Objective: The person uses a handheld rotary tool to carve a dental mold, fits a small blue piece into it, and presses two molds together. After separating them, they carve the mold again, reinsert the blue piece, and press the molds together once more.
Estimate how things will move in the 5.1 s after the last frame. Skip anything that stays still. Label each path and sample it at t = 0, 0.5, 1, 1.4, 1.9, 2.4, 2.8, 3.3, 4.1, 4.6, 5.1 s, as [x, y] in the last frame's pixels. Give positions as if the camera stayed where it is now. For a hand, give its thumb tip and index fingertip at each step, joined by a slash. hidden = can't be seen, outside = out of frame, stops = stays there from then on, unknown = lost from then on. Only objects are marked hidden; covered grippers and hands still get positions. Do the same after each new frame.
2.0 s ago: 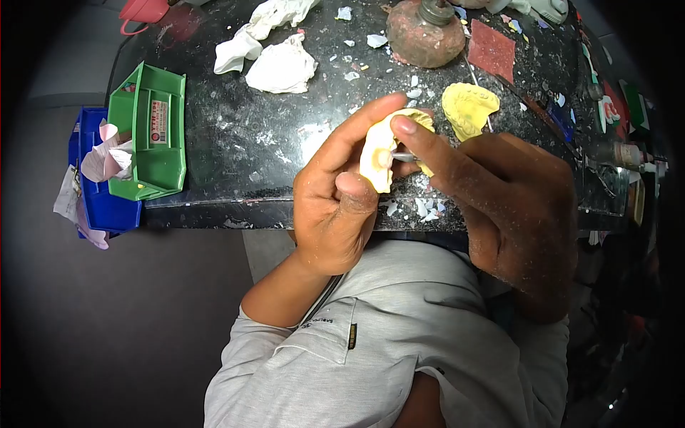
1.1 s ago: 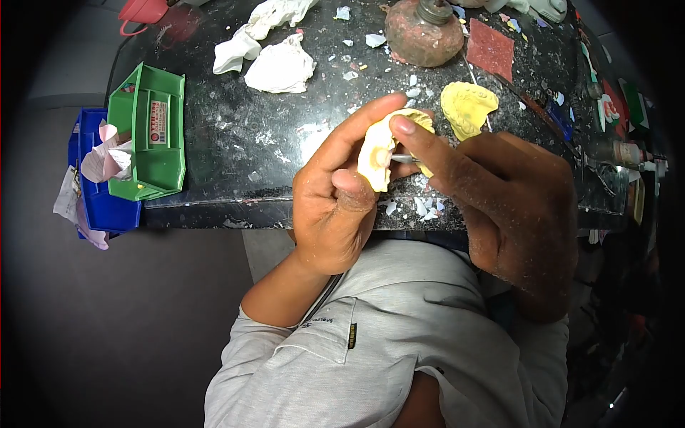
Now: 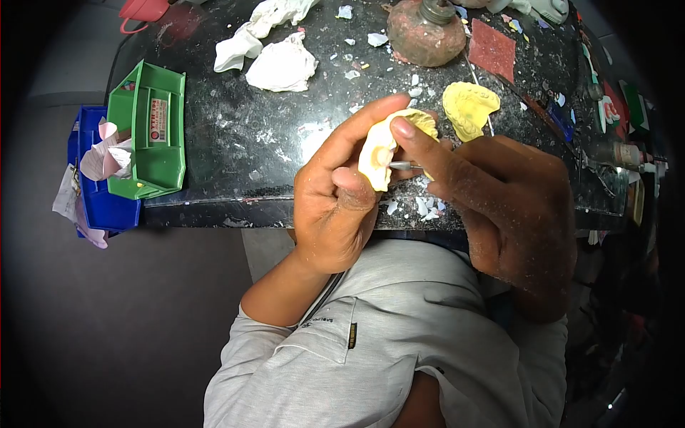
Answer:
yellow horseshoe-shaped lower dental mold: [380, 138] [381, 137] [382, 137] [381, 137] [401, 130] [398, 131] [389, 125] [365, 118] [380, 126] [398, 154] [397, 141]
small blue square piece: hidden hidden hidden hidden hidden hidden hidden [431, 159] [423, 153] [371, 151] [365, 144]
left hand: [345, 177]/[387, 95] [347, 175]/[386, 96] [347, 178]/[397, 100] [345, 177]/[396, 100] [341, 170]/[383, 90] [293, 130]/[392, 92] [290, 119]/[388, 100] [264, 125]/[367, 90] [276, 129]/[374, 88] [298, 125]/[405, 114] [298, 120]/[405, 109]
right hand: [455, 181]/[403, 130] [455, 182]/[405, 133] [455, 180]/[403, 132] [455, 180]/[405, 135] [486, 163]/[462, 106] [538, 97]/[543, 83] [534, 118]/[539, 101] [515, 114]/[517, 96] [456, 149]/[461, 135] [408, 132]/[397, 107] [485, 109]/[498, 72]

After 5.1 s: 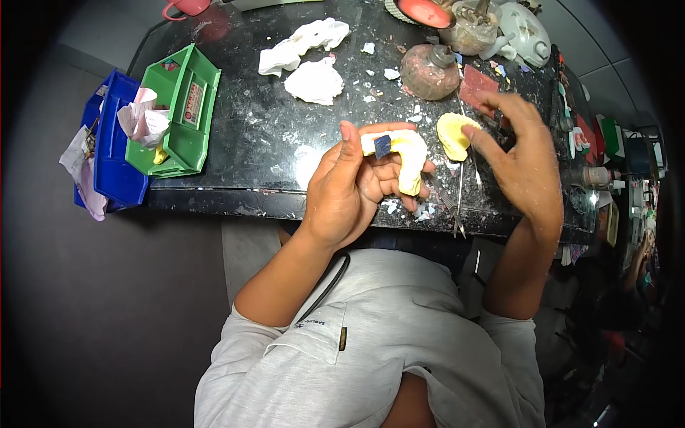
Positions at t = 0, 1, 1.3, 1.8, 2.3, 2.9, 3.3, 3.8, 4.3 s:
yellow horseshoe-shaped lower dental mold: [406, 148] [389, 121] [373, 136] [374, 141] [383, 141] [397, 144] [403, 143] [405, 147] [412, 146]
yellow upper dental mold: [455, 135] [464, 125] [410, 121] [403, 133] [410, 137] [421, 140] [425, 141] [427, 145] [432, 146]
small blue square piece: [382, 147] [378, 145] [383, 149] [384, 156] [394, 160] hidden hidden hidden hidden
left hand: [336, 120]/[411, 126] [353, 156]/[369, 105] [360, 160]/[363, 107] [369, 165]/[363, 103] [392, 176]/[374, 108] [412, 180]/[395, 113] [416, 178]/[398, 116] [417, 180]/[401, 118] [421, 173]/[401, 120]
right hand: [469, 131]/[481, 104] [477, 162]/[478, 79] [415, 159]/[415, 87] [409, 170]/[407, 99] [408, 180]/[417, 105] [411, 185]/[423, 109] [421, 182]/[430, 115] [421, 185]/[432, 116] [428, 168]/[429, 111]

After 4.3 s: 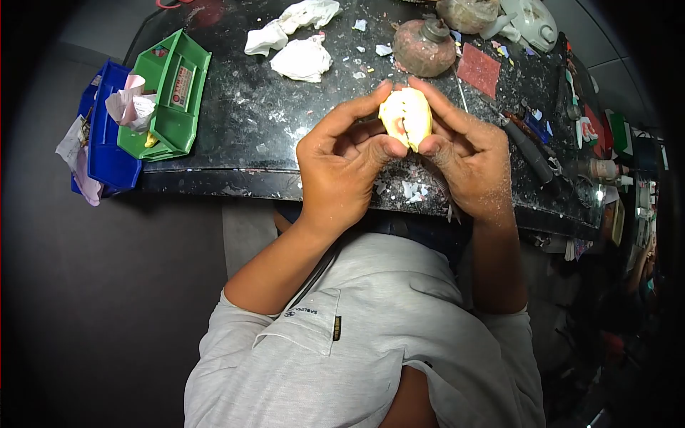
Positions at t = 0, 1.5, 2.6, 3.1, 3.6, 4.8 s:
yellow horseshoe-shaped lower dental mold: [394, 116] [398, 120] [398, 117] [401, 118] [384, 103] [401, 120]
yellow upper dental mold: [417, 117] [418, 120] [417, 119] [421, 119] [458, 96] [457, 110]
handheld rotary tool: [528, 150] [528, 150] [528, 150] [528, 150] [528, 150] [431, 130]
small blue square piece: hidden hidden hidden hidden [404, 107] [432, 134]
left hand: [404, 145]/[383, 89] [412, 145]/[388, 92] [410, 142]/[387, 93] [417, 149]/[392, 93] [387, 125]/[370, 77] [363, 124]/[408, 100]
right hand: [413, 140]/[416, 81] [415, 144]/[417, 93] [412, 140]/[412, 92] [415, 139]/[417, 91] [476, 106]/[461, 70] [452, 152]/[432, 109]

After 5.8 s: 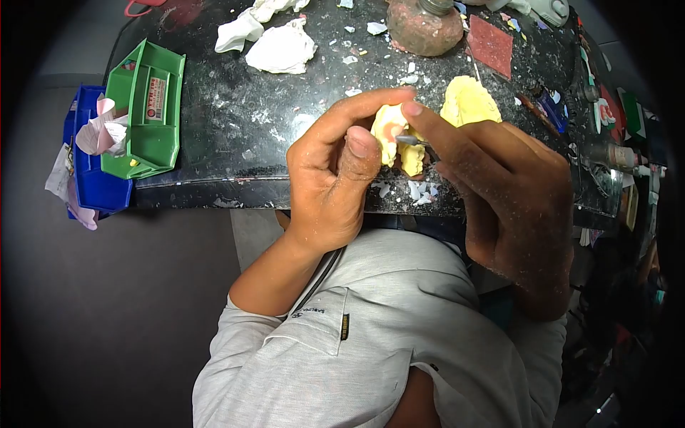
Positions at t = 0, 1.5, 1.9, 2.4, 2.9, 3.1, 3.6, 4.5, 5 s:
left hand: [364, 134]/[402, 93] [351, 129]/[401, 101] [341, 114]/[403, 95] [344, 119]/[405, 99] [340, 119]/[399, 98] [337, 119]/[401, 98] [326, 115]/[397, 100] stops

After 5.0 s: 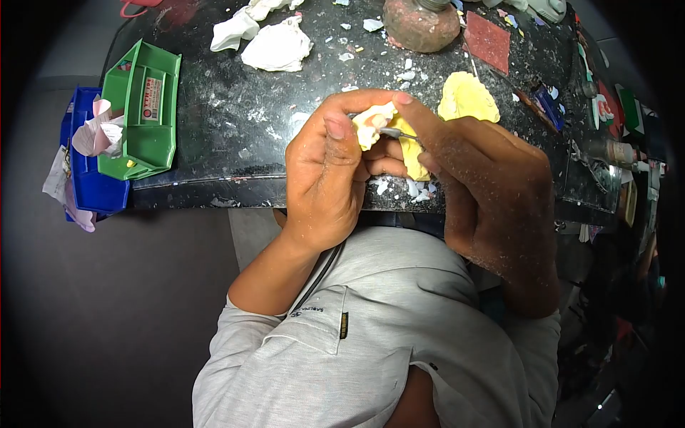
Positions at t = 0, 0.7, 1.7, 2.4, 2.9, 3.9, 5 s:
yellow horseshoe-shaped lower dental mold: [385, 121] [388, 121] [396, 128] [372, 108] [365, 98] [392, 123] [404, 134]
yellow upper dental mold: [467, 98] [467, 98] [467, 98] [459, 98] [456, 90] stops
handheld rotary tool: [399, 134] [403, 129] [546, 94] [553, 122] [556, 144] stops
small blue square piece: hidden hidden [435, 127] [435, 127] hidden hidden [380, 122]
left hand: [324, 112]/[393, 96] [326, 111]/[395, 96] [305, 92]/[404, 85] [276, 95]/[367, 62] [271, 95]/[356, 59] [297, 91]/[397, 82] [309, 92]/[404, 95]
right hand: [441, 159]/[404, 110] [444, 157]/[412, 116] [539, 93]/[541, 77] [492, 101]/[494, 81] [445, 128]/[442, 114] [456, 77]/[455, 69] [392, 92]/[383, 82]

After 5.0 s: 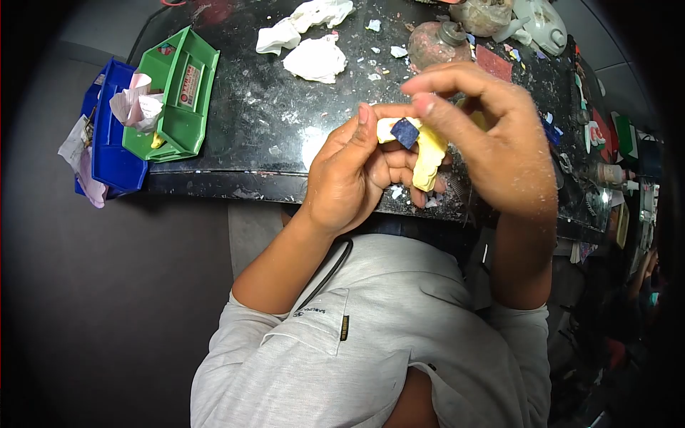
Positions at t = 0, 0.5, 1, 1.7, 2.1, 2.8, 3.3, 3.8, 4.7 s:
yellow horseshoe-shaped lower dental mold: [424, 143] [407, 110] [398, 110] [399, 135] [403, 130] [412, 126] [418, 125] stops
yellow upper dental mold: [479, 118] [469, 127] [526, 121] [433, 130] [431, 127] [438, 126] [446, 128] stops
small blue square piece: [405, 133] [390, 120] [396, 135] hidden hidden hidden hidden hidden hidden
left hand: [353, 99]/[425, 112] [354, 120]/[396, 81] [380, 160]/[385, 76] [410, 177]/[402, 77] [416, 159]/[397, 74] [430, 155]/[406, 84] [434, 153]/[416, 87] [443, 157]/[424, 88] [442, 153]/[421, 90]
right hand: [420, 107]/[412, 99] [478, 135]/[485, 117] [570, 120]/[508, 78] [419, 184]/[431, 87] [422, 173]/[432, 92] [429, 158]/[437, 94] [437, 154]/[442, 96] [439, 154]/[447, 97] [439, 156]/[448, 100]

